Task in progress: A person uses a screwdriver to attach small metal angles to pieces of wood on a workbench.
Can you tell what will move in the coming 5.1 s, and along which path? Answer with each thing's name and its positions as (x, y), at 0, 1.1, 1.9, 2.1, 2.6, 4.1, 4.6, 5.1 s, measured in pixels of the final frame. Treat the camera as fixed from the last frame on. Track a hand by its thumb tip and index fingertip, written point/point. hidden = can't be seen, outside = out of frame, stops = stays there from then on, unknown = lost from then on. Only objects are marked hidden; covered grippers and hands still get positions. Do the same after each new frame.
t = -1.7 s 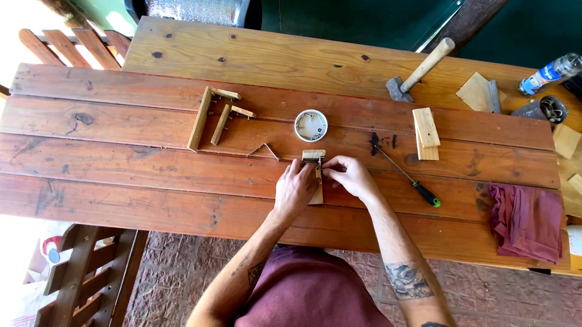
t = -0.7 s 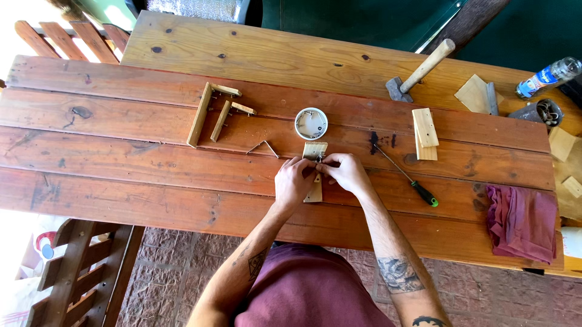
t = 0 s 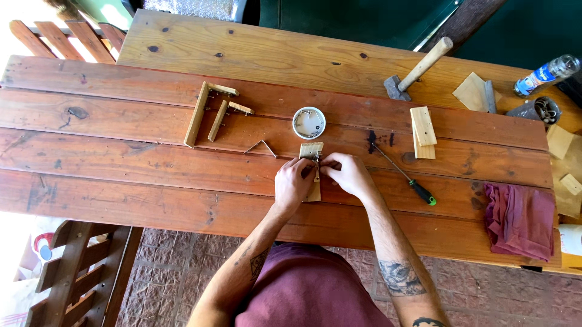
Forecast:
screwdriver with black and green handle: (410, 181) (365, 157) (342, 156) (343, 155) (334, 152) (331, 153) (330, 155) hidden
right hand: (320, 170)/(321, 165) (383, 152)/(391, 130) (355, 151)/(360, 134) (355, 149)/(361, 132) (341, 150)/(343, 130) (330, 155)/(334, 143) (338, 156)/(334, 150) (328, 164)/(331, 166)

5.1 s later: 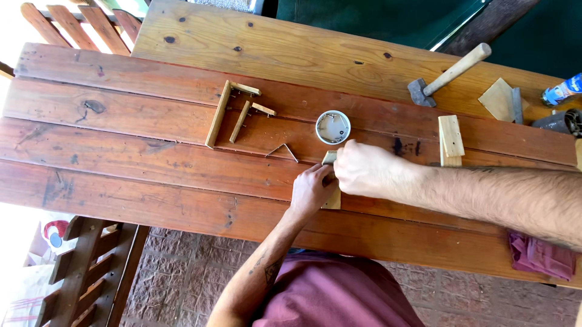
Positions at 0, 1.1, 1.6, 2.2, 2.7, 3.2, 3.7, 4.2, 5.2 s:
screwdriver with black and green handle: hidden hidden hidden hidden (344, 166) (356, 164) (418, 170) (390, 151) (389, 171)
right hand: (354, 175)/(357, 177) (367, 167)/(368, 170) (361, 180)/(363, 184) (359, 180)/(366, 187) (363, 168)/(369, 174) (371, 165)/(374, 165) (419, 176)/(419, 168) (379, 147)/(378, 144) (349, 127)/(355, 126)

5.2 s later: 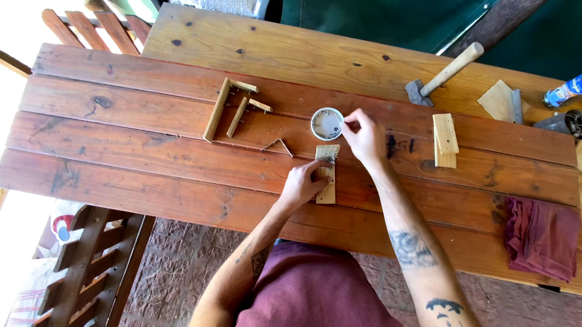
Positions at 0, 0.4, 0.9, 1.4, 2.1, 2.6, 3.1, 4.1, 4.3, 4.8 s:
screwdriver with black and green handle: (380, 164) (380, 172) (380, 172) (380, 172) (380, 172) (379, 174) (394, 167) (365, 168) (362, 168) (347, 174)
small metal screw: (343, 122) (334, 178) (333, 180) (333, 178) hidden hidden hidden hidden hidden hidden
right hand: (341, 122)/(347, 120) (337, 177)/(338, 178) (337, 180)/(338, 183) (335, 181)/(336, 186) (340, 176)/(338, 179) (380, 198)/(390, 183) (403, 170)/(418, 148) (373, 172)/(386, 150) (366, 169)/(382, 154) (347, 179)/(354, 167)

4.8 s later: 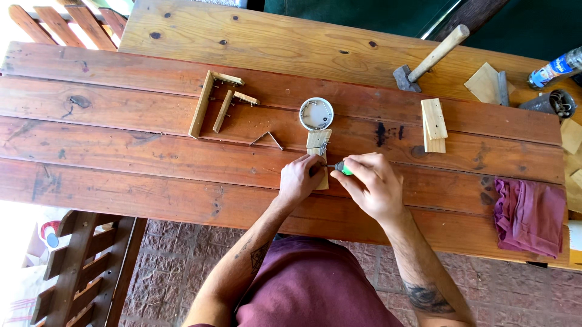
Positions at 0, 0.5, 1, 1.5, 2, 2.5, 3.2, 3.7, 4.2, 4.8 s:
screwdriver with black and green handle: (339, 166) (345, 160) (350, 157) (343, 158) (350, 157) (351, 158) (352, 158) (340, 163) (337, 160) (341, 166)
right hand: (339, 171)/(346, 158) (343, 163)/(357, 147) (352, 155)/(369, 138) (349, 159)/(357, 142) (364, 158)/(357, 138) (357, 158)/(355, 137) (351, 158)/(364, 144) (371, 161)/(367, 166) (366, 157)/(366, 159) (368, 173)/(351, 169)

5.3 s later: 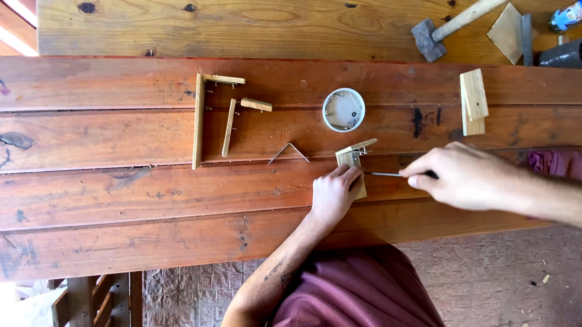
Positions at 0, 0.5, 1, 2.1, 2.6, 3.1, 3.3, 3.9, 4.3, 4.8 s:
screwdriver with black and green handle: (398, 175) (390, 172) (391, 171) (380, 178) (382, 191) (385, 195) (390, 197) (402, 189) (412, 170) (441, 128)
left hand: (357, 174)/(359, 175) (356, 175)/(358, 174) (355, 175)/(358, 172) (356, 177)/(358, 171) (357, 179)/(358, 172) (357, 179)/(357, 175) (357, 179)/(359, 175) (357, 178)/(356, 177) (366, 170)/(368, 165) (367, 176)/(366, 169)
right hand: (411, 180)/(401, 174) (434, 190)/(420, 183) (440, 187)/(410, 177) (426, 189)/(423, 196) (411, 193)/(412, 198) (426, 202)/(396, 184) (432, 211)/(400, 187) (412, 182)/(408, 182) (421, 175)/(416, 168) (461, 145)/(456, 133)

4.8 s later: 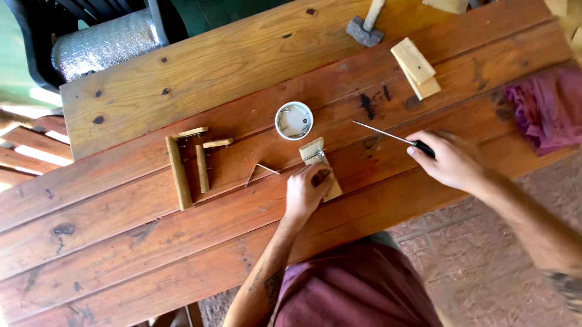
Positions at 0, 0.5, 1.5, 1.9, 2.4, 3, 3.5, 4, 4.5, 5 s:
screwdriver with black and green handle: (407, 142) (388, 135) (407, 166) stops
L-shaped wood assembly with metal angle: (319, 166) (313, 179) (299, 183) (230, 183) (235, 138) (231, 129) (233, 137) stops
small metal angle bracket: (258, 168) (258, 168) (258, 168) (258, 168) (279, 164) (326, 170) (331, 168) (334, 169) (327, 162) (314, 165)
small wooden board with holes: (413, 61) (413, 61) (413, 61) (413, 61) (413, 61) (413, 61) (413, 61) (413, 61) (435, 113) (334, 178)
left hand: (331, 177)/(330, 171) (321, 194)/(316, 180) (303, 195)/(288, 164) (235, 195)/(225, 171) (233, 159)/(229, 135) (227, 151)/(223, 127) (300, 169)/(300, 164) (323, 174)/(326, 167) (320, 166)/(318, 165) (314, 159)/(308, 159)
right hand: (411, 149)/(410, 140) (396, 143)/(397, 134) (319, 169)/(316, 164) (278, 156)/(269, 149) (290, 169)/(281, 159) (335, 177)/(326, 166) (337, 172)/(332, 163) (369, 155)/(367, 152) (424, 130)/(436, 120) (325, 195)/(333, 173)

